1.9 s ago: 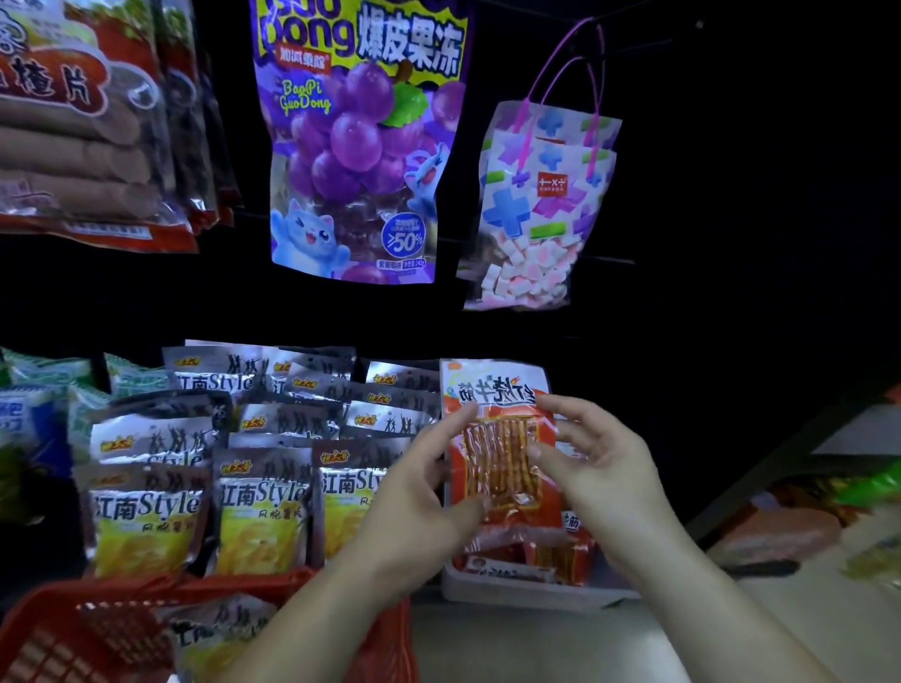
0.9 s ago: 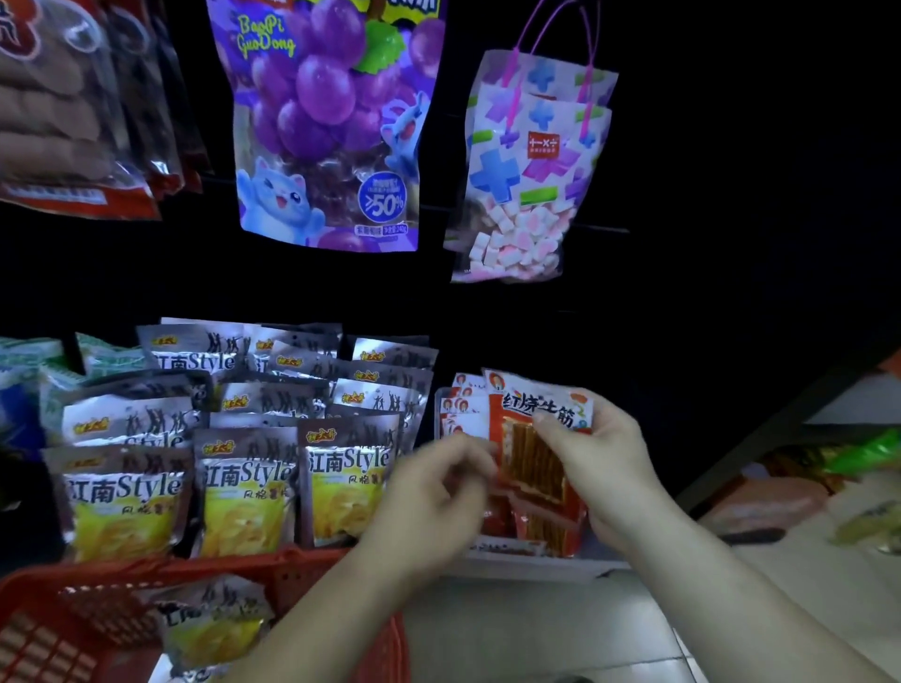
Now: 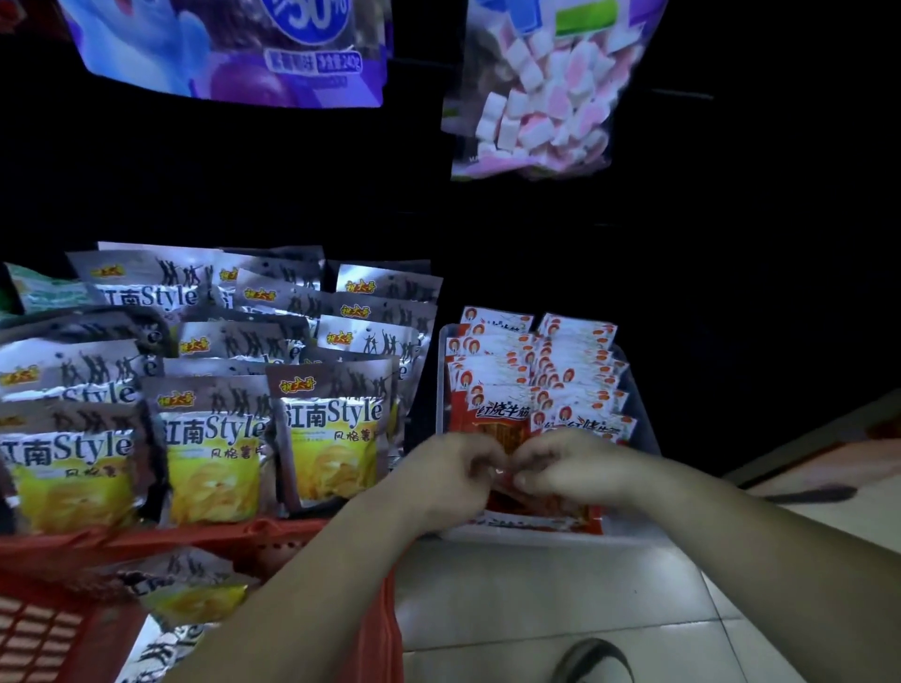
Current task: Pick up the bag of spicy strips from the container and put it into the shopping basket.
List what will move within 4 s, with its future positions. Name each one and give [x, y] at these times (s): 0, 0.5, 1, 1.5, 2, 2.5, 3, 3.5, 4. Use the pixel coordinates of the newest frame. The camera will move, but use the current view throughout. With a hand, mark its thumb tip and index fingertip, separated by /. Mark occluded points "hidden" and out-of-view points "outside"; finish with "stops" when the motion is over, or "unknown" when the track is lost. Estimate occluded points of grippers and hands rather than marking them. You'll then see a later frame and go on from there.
red spicy strips packet: [496, 425] [496, 425] [494, 414] [510, 416] [525, 477] [438, 612] [432, 374] [247, 434] [336, 534]
left hand: [486, 468]/[511, 470] [524, 481]/[500, 504] [498, 456]/[509, 451] [488, 443]/[480, 444] [470, 404]/[476, 323] [379, 520]/[376, 325] [388, 561]/[379, 412] [441, 585]/[342, 305] [319, 510]/[343, 351]
right hand: [512, 477]/[502, 472] [521, 403]/[515, 380] [503, 388]/[508, 384] [511, 372]/[527, 372] [570, 397]/[626, 268] [464, 418]/[540, 283] [466, 389]/[486, 295] [407, 480]/[355, 347] [393, 449]/[437, 309]

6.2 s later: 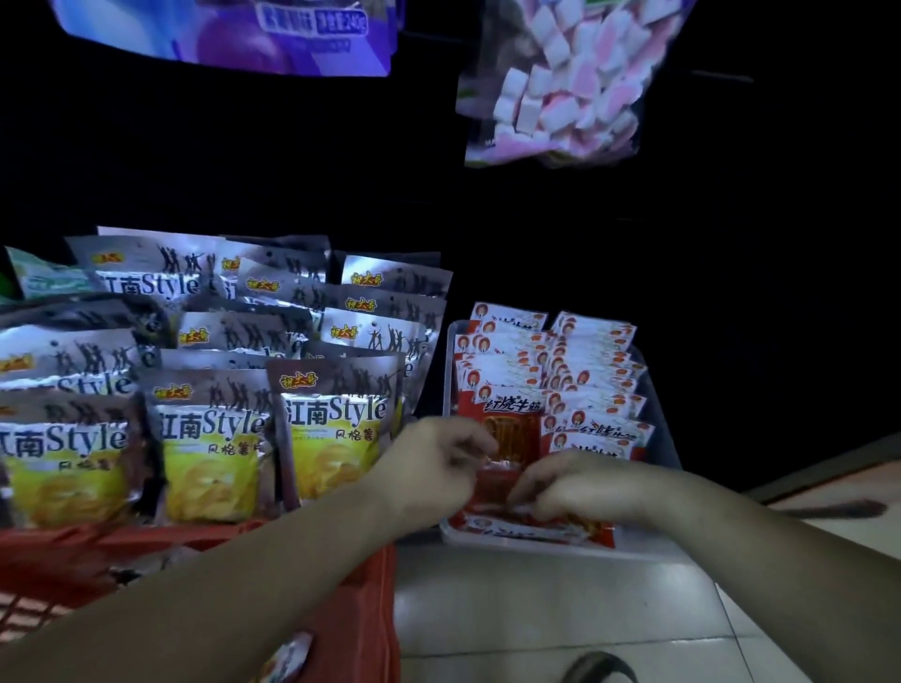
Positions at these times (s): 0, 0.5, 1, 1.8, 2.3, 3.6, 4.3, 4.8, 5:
red spicy strips packet: [507, 430] [507, 430] [503, 414] [524, 397] [544, 488] [499, 279] [522, 379] [536, 367] [520, 370]
right hand: [532, 519]/[507, 508] [521, 404]/[514, 378] [523, 413]/[529, 413] [542, 318]/[556, 292] [556, 434]/[611, 314] [551, 323]/[628, 195] [548, 374]/[574, 282] [566, 364]/[571, 283] [553, 366]/[525, 280]

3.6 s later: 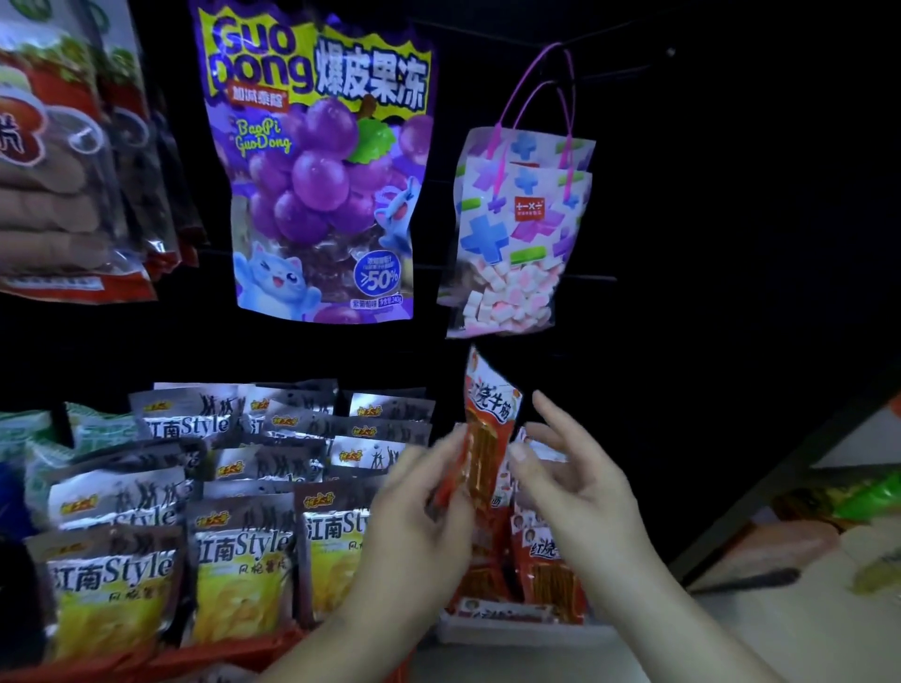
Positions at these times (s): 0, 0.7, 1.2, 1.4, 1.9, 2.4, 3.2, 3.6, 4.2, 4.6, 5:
red spicy strips packet: [486, 444] [499, 485] [508, 476] [500, 479] [515, 488] [484, 538] [483, 586] stops
red spicy strips packet: hidden hidden hidden hidden hidden [487, 497] [481, 516] [479, 504] [509, 502] [499, 560] [412, 644]
left hand: [466, 482]/[490, 427] [484, 500]/[468, 431] [495, 530]/[485, 445] [509, 513]/[498, 447] [493, 494]/[504, 455] [445, 523]/[469, 505] [459, 515]/[471, 512] [514, 543]/[517, 546] [493, 485]/[472, 452] [476, 516]/[437, 448] [428, 558]/[431, 500]
right hand: [509, 457]/[537, 393] [512, 481]/[520, 428] [522, 474]/[519, 427] [515, 476]/[494, 430] [527, 467]/[535, 427] [505, 544]/[515, 542] [484, 500]/[492, 492] [484, 488]/[493, 481] [505, 445]/[502, 440] [521, 496]/[501, 492] [448, 544]/[439, 538]

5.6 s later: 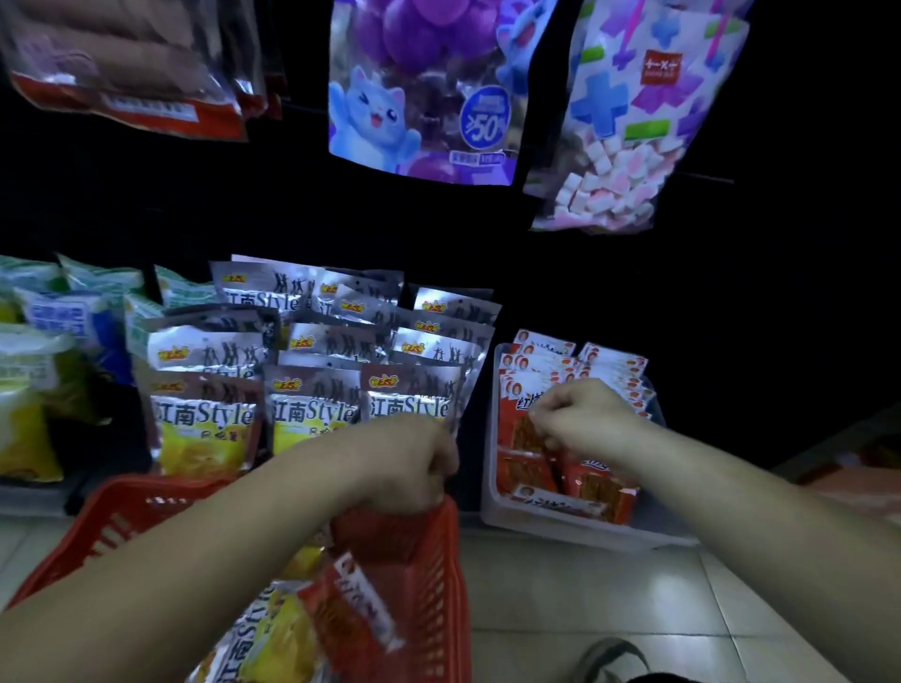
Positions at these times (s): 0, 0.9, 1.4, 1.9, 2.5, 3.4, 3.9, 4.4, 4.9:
red spicy strips packet: [521, 427] [521, 427] [542, 418] [567, 408] [556, 390] [546, 367] [554, 391] [565, 405] [559, 429]
left hand: [441, 487]/[452, 475] [511, 398]/[526, 397] unknown
right hand: [535, 411]/[531, 421] [543, 403]/[552, 376] unknown

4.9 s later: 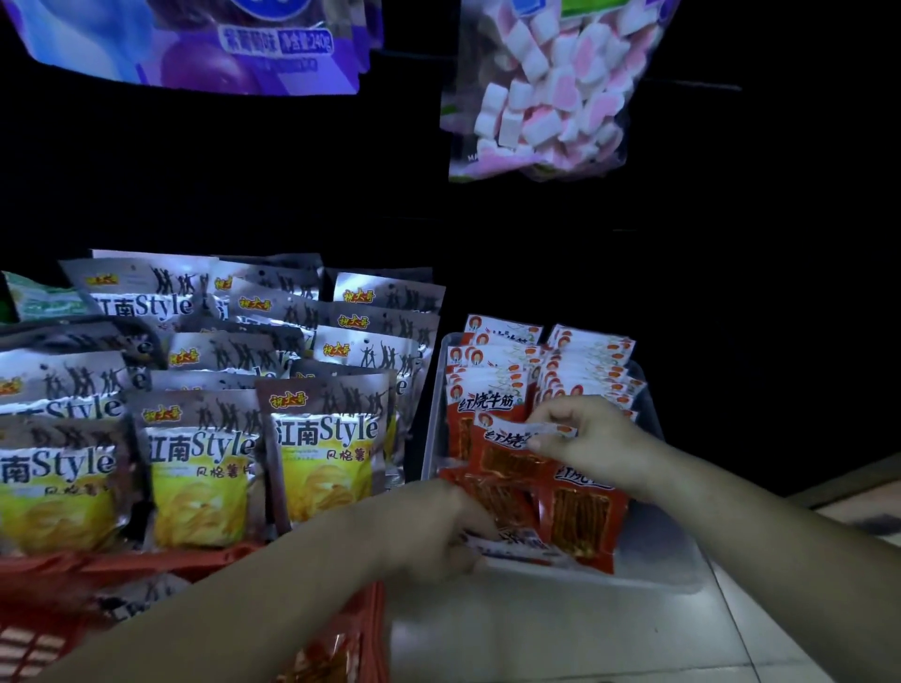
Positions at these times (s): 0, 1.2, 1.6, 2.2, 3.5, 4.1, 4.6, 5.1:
red spicy strips packet: [510, 453] [495, 521] [489, 512] [486, 504] [487, 499] [506, 491] [512, 512] [502, 500]
left hand: [487, 552]/[486, 542] [461, 534]/[481, 516] [458, 532]/[467, 537] [498, 531]/[477, 554] [462, 512]/[463, 455] [477, 496]/[484, 450] [526, 539]/[519, 526] [513, 511]/[474, 536]
right hand: [523, 439]/[523, 443] [484, 465]/[480, 502] [494, 491]/[496, 515] [522, 484]/[507, 517] [523, 482]/[511, 489] [510, 524]/[513, 485] [557, 553]/[503, 509] [520, 466]/[508, 509]

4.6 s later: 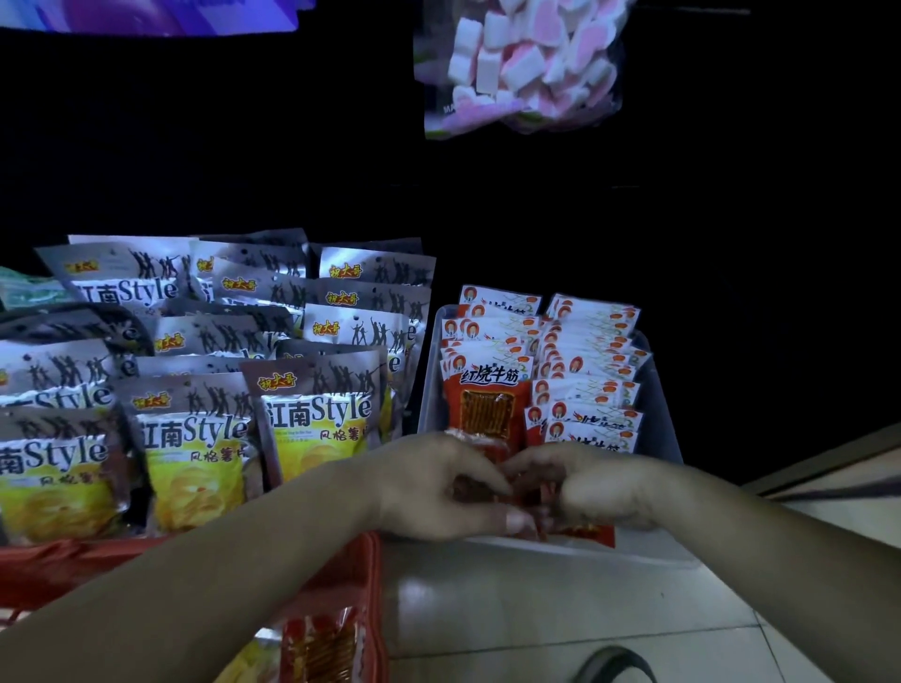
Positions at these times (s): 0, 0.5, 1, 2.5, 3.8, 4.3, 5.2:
red spicy strips packet: [500, 490] [488, 478] [462, 473] stops
red spicy strips packet: [487, 404] [487, 404] [487, 398] [472, 378] [468, 392] [475, 398] [480, 395]
left hand: [519, 515]/[515, 501] [507, 487]/[469, 513] [479, 426]/[490, 426] [459, 390]/[427, 331] [452, 387]/[436, 336] [418, 395]/[443, 371] [434, 402]/[460, 391]
right hand: [556, 526]/[500, 484] [516, 440]/[506, 484] [501, 377]/[508, 341] [499, 396]/[518, 320] [509, 363]/[510, 348] [495, 401]/[490, 391] [487, 375]/[491, 327]

